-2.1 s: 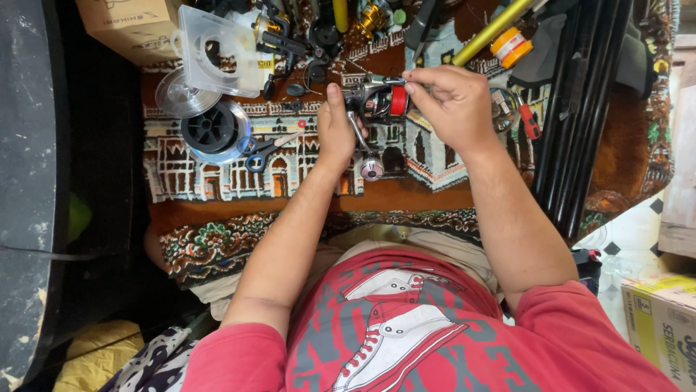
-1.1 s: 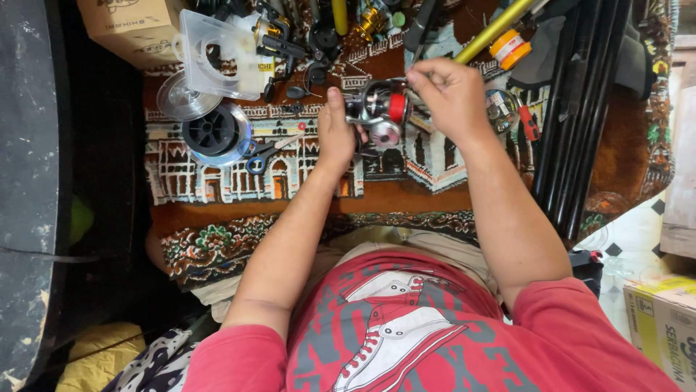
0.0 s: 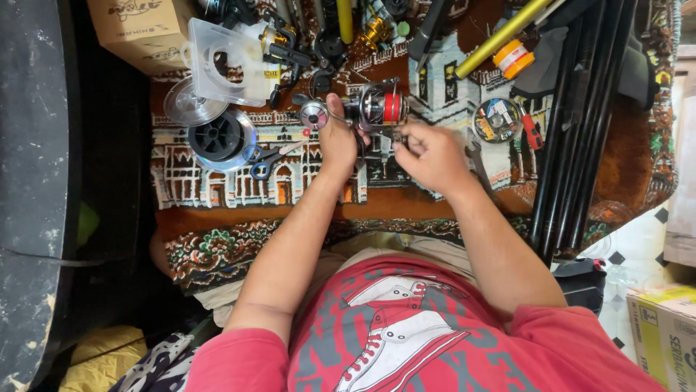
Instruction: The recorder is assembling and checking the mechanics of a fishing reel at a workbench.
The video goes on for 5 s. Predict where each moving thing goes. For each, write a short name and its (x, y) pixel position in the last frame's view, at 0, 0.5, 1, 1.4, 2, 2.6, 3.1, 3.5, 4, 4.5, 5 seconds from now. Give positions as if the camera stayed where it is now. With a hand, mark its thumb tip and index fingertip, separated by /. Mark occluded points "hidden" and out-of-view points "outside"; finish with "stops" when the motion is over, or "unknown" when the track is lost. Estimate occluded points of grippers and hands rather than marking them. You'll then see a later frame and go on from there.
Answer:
silver spinning reel with red line: (372, 109) (374, 111) (384, 115) (378, 111) (378, 113) (378, 113) (379, 110) (386, 113) (381, 112) (377, 109) (380, 115)
left hand: (329, 96)/(361, 119) (331, 96)/(363, 122) (343, 102)/(368, 131) (334, 98)/(364, 126) (330, 98)/(364, 124) (330, 98)/(363, 126) (333, 98)/(360, 120) (338, 100)/(367, 130) (333, 97)/(366, 127) (325, 98)/(357, 125) (328, 98)/(360, 127)
right hand: (397, 146)/(398, 137) (406, 128)/(403, 132) (414, 89)/(409, 88) (410, 126)/(408, 126) (406, 132)/(407, 135) (407, 136)/(405, 134) (399, 132)/(399, 132) (412, 90)/(407, 79) (412, 105)/(416, 94) (403, 144)/(400, 138) (406, 115)/(404, 105)

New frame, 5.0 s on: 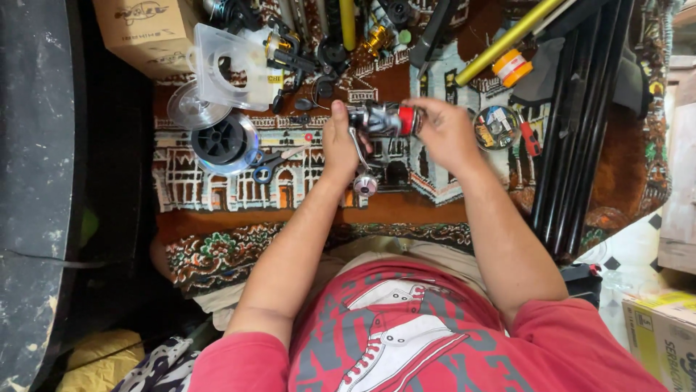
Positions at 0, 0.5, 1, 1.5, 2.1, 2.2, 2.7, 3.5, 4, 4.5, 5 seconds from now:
silver spinning reel with red line: (382, 120) (400, 94) outside outside outside outside outside (412, 18) (417, 2) outside (383, 7)
left hand: (331, 102)/(362, 131) (348, 72)/(374, 109) outside outside/(393, 2) outside outside outside outside/(391, 23) outside/(388, 6) outside/(367, 5) (348, 44)/(324, 11)
right hand: (407, 120)/(405, 110) (434, 80)/(437, 64) (445, 19)/outside outside outside outside outside outside outside (418, 23)/(422, 24) (421, 24)/(415, 18)

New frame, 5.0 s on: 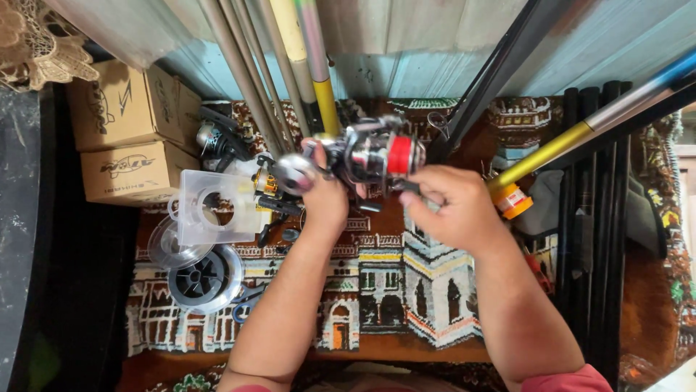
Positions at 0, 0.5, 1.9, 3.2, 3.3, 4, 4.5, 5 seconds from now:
silver spinning reel with red line: (370, 155) (409, 175) (393, 179) (410, 190) (402, 188) (389, 179) (405, 185) (393, 167)
left hand: (338, 173)/(314, 144) (352, 146)/(374, 175) (313, 162)/(363, 172) (351, 164)/(381, 191) (331, 148)/(369, 178) (316, 161)/(368, 175) (345, 164)/(378, 182) (342, 157)/(365, 174)
right hand: (404, 191)/(399, 185) (446, 151)/(441, 146) (428, 184)/(423, 191) (458, 154)/(455, 149) (425, 168)/(436, 162) (415, 178)/(416, 178) (436, 157)/(434, 159) (444, 156)/(441, 144)

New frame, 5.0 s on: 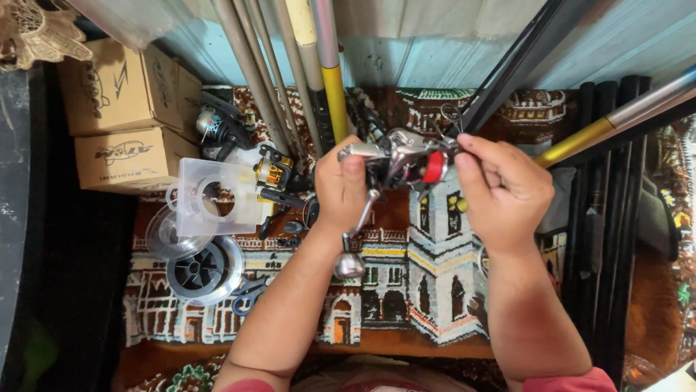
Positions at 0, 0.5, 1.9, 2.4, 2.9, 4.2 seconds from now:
silver spinning reel with red line: (405, 161) (384, 154) (377, 148) (399, 165) (379, 147) (389, 161)
left hand: (352, 150)/(374, 168) (319, 142)/(357, 163) (312, 142)/(342, 173) (330, 141)/(362, 165) (314, 133)/(357, 155) (306, 147)/(355, 158)
right hand: (459, 151)/(456, 139) (410, 193)/(421, 189) (410, 194)/(414, 190) (458, 156)/(471, 125) (406, 189)/(411, 178) (414, 191)/(431, 197)

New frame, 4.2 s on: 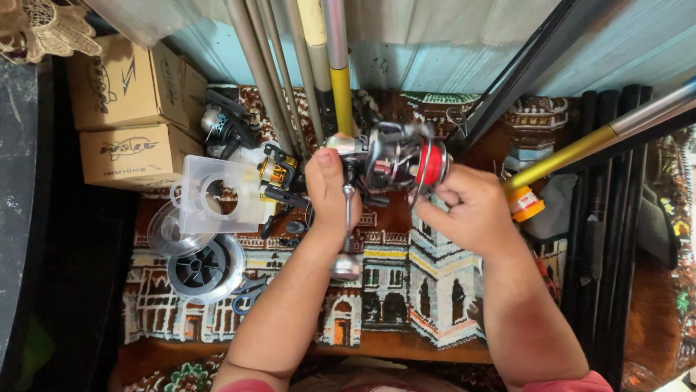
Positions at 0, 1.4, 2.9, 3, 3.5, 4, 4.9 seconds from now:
silver spinning reel with red line: (394, 162) (409, 176) (395, 160) (375, 142) (411, 161) (413, 167) (406, 170)
left hand: (312, 146)/(360, 159) (330, 148)/(377, 170) (309, 136)/(369, 166) (300, 132)/(355, 153) (364, 141)/(395, 175) (343, 134)/(394, 178) (340, 143)/(380, 169)
right hand: (417, 192)/(434, 198) (432, 167)/(438, 147) (441, 167)/(425, 166) (411, 177)/(404, 171) (454, 162)/(479, 145) (455, 149)/(447, 146) (456, 156)/(447, 143)

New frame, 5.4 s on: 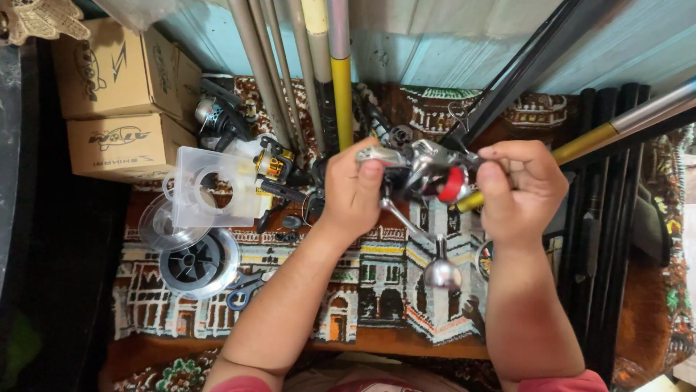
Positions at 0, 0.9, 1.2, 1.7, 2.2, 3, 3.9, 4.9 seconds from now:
silver spinning reel with red line: (420, 174) (412, 163) (390, 158) (421, 179) (403, 155) (421, 175) (409, 165) (385, 146)
left hand: (376, 157)/(389, 176) (366, 137)/(392, 163) (314, 126)/(370, 171) (371, 137)/(395, 178) (340, 133)/(378, 161) (365, 155)/(394, 160) (337, 131)/(381, 182) (303, 123)/(358, 154)
right hand: (481, 163)/(482, 154) (476, 158)/(491, 147) (439, 171)/(435, 164) (470, 150)/(472, 142) (444, 173)/(464, 156) (489, 158)/(489, 144) (448, 159)/(441, 148) (408, 183)/(418, 182)

